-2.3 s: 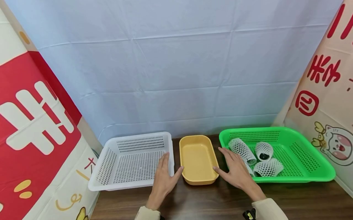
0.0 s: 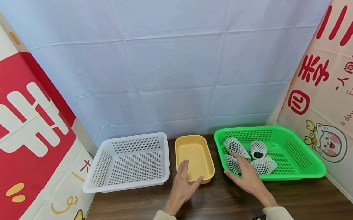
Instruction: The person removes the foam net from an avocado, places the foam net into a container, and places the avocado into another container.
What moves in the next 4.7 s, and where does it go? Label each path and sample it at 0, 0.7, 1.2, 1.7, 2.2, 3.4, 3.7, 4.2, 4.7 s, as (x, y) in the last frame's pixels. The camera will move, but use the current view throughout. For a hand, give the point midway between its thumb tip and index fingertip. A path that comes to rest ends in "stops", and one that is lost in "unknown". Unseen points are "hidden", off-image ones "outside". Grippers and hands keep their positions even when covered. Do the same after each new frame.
left hand: (199, 167) (204, 170) (210, 172) (217, 173) (222, 173) (228, 174) unknown
right hand: (232, 161) (236, 162) (240, 163) (241, 163) (243, 163) (243, 162) (242, 163) (240, 162) (236, 161)

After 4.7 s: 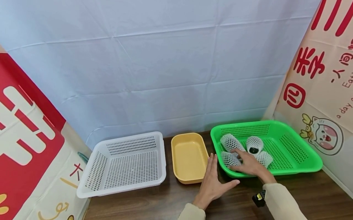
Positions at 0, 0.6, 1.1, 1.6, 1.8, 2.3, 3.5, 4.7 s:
right hand: (233, 159) (232, 159) (234, 160) (236, 160) (235, 159) (234, 158) (235, 154) (238, 151)

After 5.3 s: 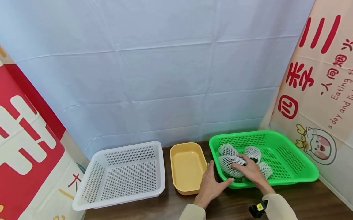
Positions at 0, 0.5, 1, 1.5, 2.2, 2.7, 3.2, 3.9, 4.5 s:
dark green avocado: (232, 166) (233, 165) (232, 165) (231, 166) (225, 171) (220, 174) (216, 174) (208, 174) (203, 177)
white foam net: (232, 166) (233, 165) (232, 165) (231, 166) (224, 170) (220, 173) (216, 174) (208, 174) (203, 177)
left hand: (225, 167) (221, 166) (217, 165) (215, 163) (215, 160) (216, 163) (213, 165) (205, 167) (203, 170)
right hand: (238, 159) (239, 159) (238, 159) (236, 161) (230, 165) (226, 167) (222, 167) (220, 167) (216, 171)

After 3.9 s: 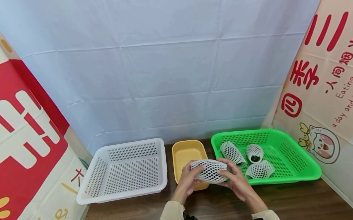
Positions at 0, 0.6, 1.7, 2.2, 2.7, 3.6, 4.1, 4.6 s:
dark green avocado: (210, 171) (205, 175) (198, 187) (196, 194) (194, 202) (193, 209) stops
white foam net: (210, 171) (205, 175) (198, 187) (196, 194) (194, 202) (193, 208) stops
left hand: (207, 164) (205, 167) (198, 180) (196, 188) (193, 195) (193, 203) (193, 205) (193, 207)
right hand: (222, 164) (218, 168) (210, 180) (207, 187) (205, 194) (204, 203) (204, 205) (204, 206)

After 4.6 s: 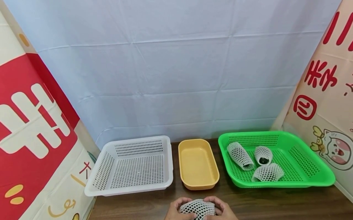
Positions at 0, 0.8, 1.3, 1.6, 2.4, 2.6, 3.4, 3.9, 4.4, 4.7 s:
left hand: (198, 206) (183, 207) (187, 210) (186, 211) (193, 210) (192, 210) (191, 210) (191, 208) stops

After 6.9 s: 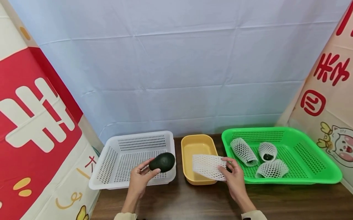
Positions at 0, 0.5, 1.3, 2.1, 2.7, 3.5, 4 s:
dark green avocado: (162, 163) (149, 147) (156, 144) (159, 153) (159, 155) (157, 156) (158, 153)
white foam net: (210, 167) (204, 163) (197, 168) (196, 169) (195, 169) (198, 167) (198, 167)
left hand: (161, 164) (148, 148) (157, 142) (161, 151) stops
right hand: (225, 163) (213, 159) (205, 165) (202, 168) (202, 169) (203, 161) (202, 160)

